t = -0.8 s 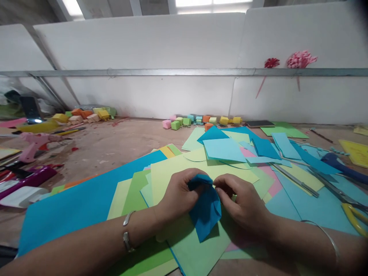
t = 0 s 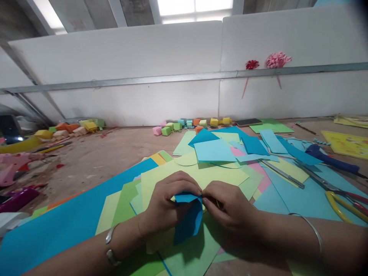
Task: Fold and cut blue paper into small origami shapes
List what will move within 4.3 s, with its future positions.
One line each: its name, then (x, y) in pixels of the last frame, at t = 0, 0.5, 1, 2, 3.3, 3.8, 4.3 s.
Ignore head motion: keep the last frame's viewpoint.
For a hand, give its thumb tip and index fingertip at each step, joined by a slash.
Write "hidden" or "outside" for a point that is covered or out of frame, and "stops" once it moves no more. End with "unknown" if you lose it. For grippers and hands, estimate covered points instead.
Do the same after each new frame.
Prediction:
folded dark blue paper: (189, 215) (196, 214) (199, 204) (204, 210) (205, 219) (206, 225) (207, 224)
left hand: (196, 195)/(201, 196) (196, 191)/(196, 191) (192, 190)/(197, 191) (200, 195)/(204, 195) (199, 192)/(205, 190) (191, 194)/(197, 196) (194, 195)/(200, 194)
right hand: (204, 198)/(206, 207) (202, 198)/(206, 208) (211, 202)/(204, 193) (213, 189)/(212, 200) (207, 193)/(206, 195) (209, 199)/(210, 201) (207, 196)/(210, 203)

